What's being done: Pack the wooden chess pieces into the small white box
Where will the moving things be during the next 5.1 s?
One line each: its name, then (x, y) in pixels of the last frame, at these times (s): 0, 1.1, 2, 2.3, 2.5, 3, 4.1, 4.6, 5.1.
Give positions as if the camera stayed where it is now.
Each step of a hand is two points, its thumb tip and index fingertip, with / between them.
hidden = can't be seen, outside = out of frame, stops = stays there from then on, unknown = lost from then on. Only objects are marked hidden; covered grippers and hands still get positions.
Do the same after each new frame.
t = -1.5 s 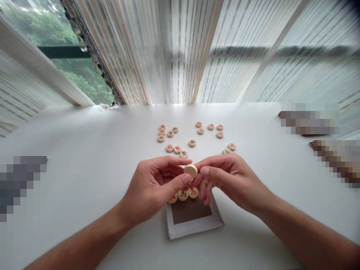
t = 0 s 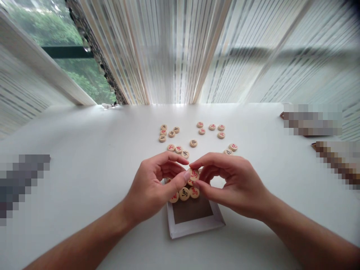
round wooden chess piece with red horse character: (194, 175) (196, 192) stops
left hand: (192, 173)/(189, 166) (186, 166)/(186, 164) (186, 167)/(187, 164) (175, 153)/(175, 149) (171, 149)/(172, 147) (179, 160)/(181, 155) stops
right hand: (192, 183)/(190, 173) (203, 194)/(199, 198) (199, 193)/(199, 198) (201, 181)/(202, 186) (207, 158)/(209, 167) (204, 159)/(206, 165) (202, 160)/(205, 169) stops

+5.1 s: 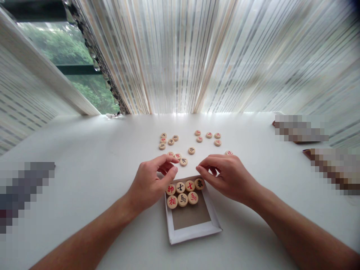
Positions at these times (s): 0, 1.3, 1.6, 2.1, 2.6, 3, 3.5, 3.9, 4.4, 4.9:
round wooden chess piece with black chariot character: (175, 138) (175, 138) (175, 138) (175, 138) (175, 138) (176, 138) (178, 145) (181, 157) (185, 170) (184, 173)
left hand: (178, 168)/(180, 165) (167, 154)/(166, 151) (165, 154)/(164, 150) (168, 157)/(168, 155) (163, 154)/(165, 152) (163, 154)/(166, 153) (166, 156)/(168, 155) (176, 161)/(178, 161) (188, 174)/(190, 172) (190, 174)/(190, 170)
right hand: (199, 168)/(202, 176) (200, 167)/(203, 175) (202, 165)/(205, 173) (202, 164)/(205, 171) (192, 145)/(187, 143) (178, 142)/(170, 139) (182, 132)/(182, 134) (183, 159)/(184, 160) (184, 181)/(184, 172) (187, 175)/(183, 169)

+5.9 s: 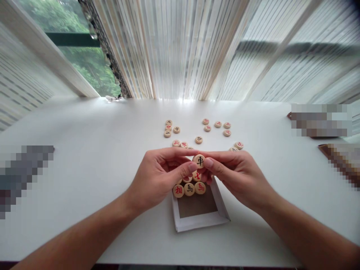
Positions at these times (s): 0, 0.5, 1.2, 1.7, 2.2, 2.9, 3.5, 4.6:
round wooden chess piece with black chariot character: (199, 161) (202, 165) (201, 164) (205, 167) (208, 169) (202, 161) (201, 162) hidden
left hand: (202, 165)/(207, 149) (203, 174)/(210, 157) (203, 174)/(208, 156) (200, 173)/(209, 161) (207, 184)/(216, 165) (200, 169)/(202, 156) (202, 174)/(201, 156) (203, 178)/(210, 167)
right hand: (202, 161)/(192, 152) (193, 181)/(191, 157) (200, 167)/(190, 166) (195, 185)/(196, 171) (199, 182)/(203, 180) (200, 168)/(197, 156) (200, 173)/(199, 156) (193, 184)/(198, 181)

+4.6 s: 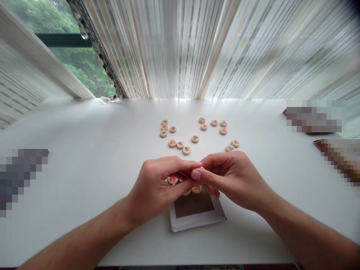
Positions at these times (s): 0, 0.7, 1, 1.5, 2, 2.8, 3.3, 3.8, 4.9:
left hand: (197, 178)/(204, 166) (197, 174)/(202, 157) (193, 174)/(208, 161) (198, 170)/(203, 159) (196, 172)/(203, 164) (198, 171)/(200, 156) (201, 171)/(200, 155) (202, 174)/(197, 151) (187, 152)/(185, 155)
right hand: (187, 184)/(193, 180) (192, 183)/(183, 162) (189, 184)/(195, 174) (191, 173)/(188, 173) (187, 188)/(193, 180) (194, 175)/(190, 168) (192, 174)/(190, 168) (194, 169)/(191, 159) (196, 167)/(194, 156)

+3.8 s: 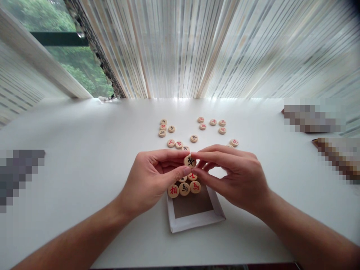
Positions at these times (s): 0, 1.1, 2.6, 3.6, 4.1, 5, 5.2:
round wooden chess piece with black chariot character: (190, 162) (196, 158) (209, 192) (206, 187) stops
left hand: (200, 175)/(196, 151) (186, 153)/(184, 156) (187, 155)/(183, 157) (183, 157)/(186, 159) (179, 150)/(181, 153) (167, 140)/(169, 143) (167, 142)/(171, 145)
right hand: (193, 170)/(190, 160) (195, 168)/(192, 157) (212, 196)/(208, 195) (211, 190)/(205, 194) (212, 181)/(213, 188) (183, 154)/(187, 152) (185, 152)/(187, 153)

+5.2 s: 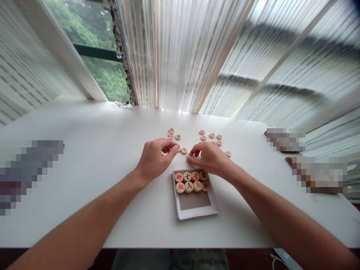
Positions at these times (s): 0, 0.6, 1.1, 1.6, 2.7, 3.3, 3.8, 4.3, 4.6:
round wooden chess piece with black chariot character: (190, 157) (199, 158) (203, 157) (203, 158) (203, 159) (205, 157) (205, 157) (204, 154) (205, 153)
left hand: (179, 146)/(181, 149) (199, 165)/(201, 161) (199, 164)/(199, 160) (199, 163)/(204, 159) (200, 170)/(206, 158) (201, 165)/(206, 155) (201, 165)/(203, 155) (199, 163)/(199, 155) (198, 161)/(197, 155)
right hand: (190, 157)/(191, 158) (190, 168)/(196, 164) (196, 163)/(191, 156) (196, 163)/(192, 159) (198, 162)/(190, 161) (200, 165)/(191, 153) (199, 163)/(190, 156) (196, 165)/(194, 156) (197, 164)/(197, 156)

